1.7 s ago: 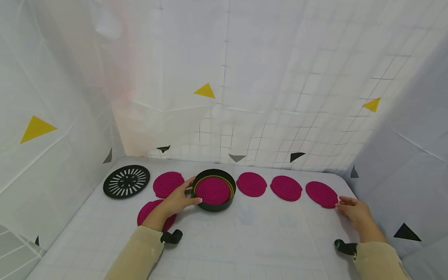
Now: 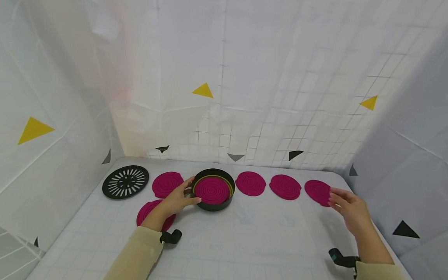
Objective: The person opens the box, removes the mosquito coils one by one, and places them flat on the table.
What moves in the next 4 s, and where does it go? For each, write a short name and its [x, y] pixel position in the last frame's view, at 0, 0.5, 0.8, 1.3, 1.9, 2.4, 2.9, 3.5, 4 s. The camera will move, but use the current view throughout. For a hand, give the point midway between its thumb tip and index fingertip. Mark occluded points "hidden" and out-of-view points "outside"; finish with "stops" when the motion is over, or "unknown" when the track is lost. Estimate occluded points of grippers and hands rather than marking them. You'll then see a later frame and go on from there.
right hand: [335, 191] [323, 190] [314, 188] [298, 188] [278, 188] [262, 190] [251, 188] [240, 184] [228, 180]

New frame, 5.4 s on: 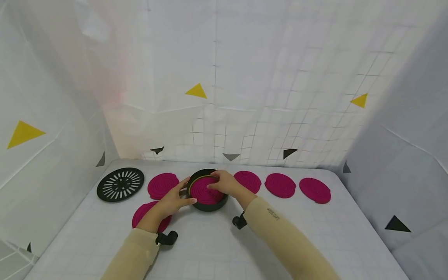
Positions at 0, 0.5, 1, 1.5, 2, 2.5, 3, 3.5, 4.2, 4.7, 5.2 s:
magenta mosquito coil disc: [206, 191] [207, 190] [207, 189] [208, 189] [209, 188] [209, 188] [210, 185] [214, 182] [223, 183] [232, 187] [242, 194]
right hand: [213, 181] [212, 182] [212, 179] [215, 176] [215, 177] [217, 177] [219, 174] [226, 170] [236, 172] [246, 176] [256, 183]

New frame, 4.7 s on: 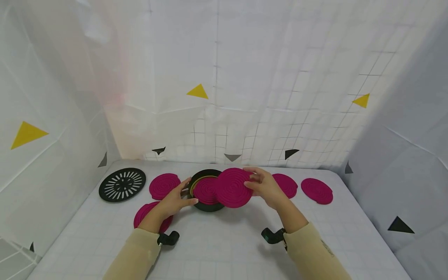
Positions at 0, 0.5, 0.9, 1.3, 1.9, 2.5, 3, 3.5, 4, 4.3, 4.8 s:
magenta mosquito coil disc: [234, 187] [243, 194] [248, 203] [250, 211] [249, 217] stops
right hand: [248, 176] [258, 183] [262, 191] [264, 198] [262, 204] [263, 203] [266, 205] stops

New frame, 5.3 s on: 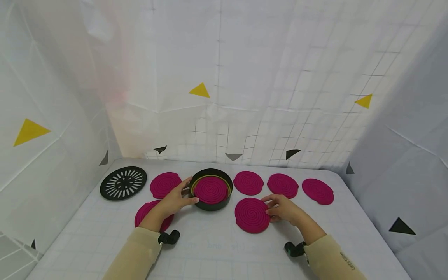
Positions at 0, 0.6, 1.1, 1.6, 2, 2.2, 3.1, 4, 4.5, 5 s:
right hand: [268, 208] [270, 208] [271, 206] [271, 201] [267, 199] [266, 197] [248, 193] [230, 184] [224, 180] [218, 180]

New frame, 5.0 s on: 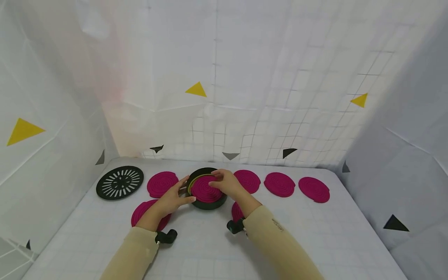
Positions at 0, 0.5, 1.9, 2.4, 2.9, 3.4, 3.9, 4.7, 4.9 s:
magenta mosquito coil disc: [206, 189] [206, 189] [206, 188] [207, 187] [207, 188] [208, 187] [210, 184] [218, 181] [222, 181]
right hand: [215, 179] [211, 179] [212, 176] [214, 174] [216, 176] [217, 177] [220, 174] [231, 171] [235, 171]

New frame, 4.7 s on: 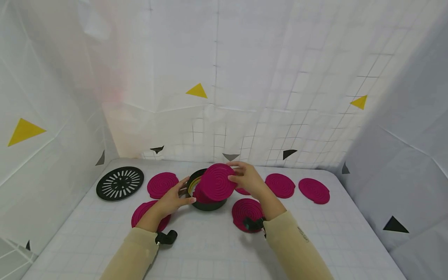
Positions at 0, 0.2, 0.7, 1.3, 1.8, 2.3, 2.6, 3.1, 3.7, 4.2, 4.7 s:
magenta mosquito coil disc: [218, 182] [222, 182] [234, 184] [254, 188] [269, 194] [283, 200] [287, 204] [289, 212] [289, 215] stops
right hand: [232, 172] [236, 172] [248, 173] [269, 179] [285, 184] [299, 191] [302, 195] [303, 203] [304, 207] [306, 211] [303, 211]

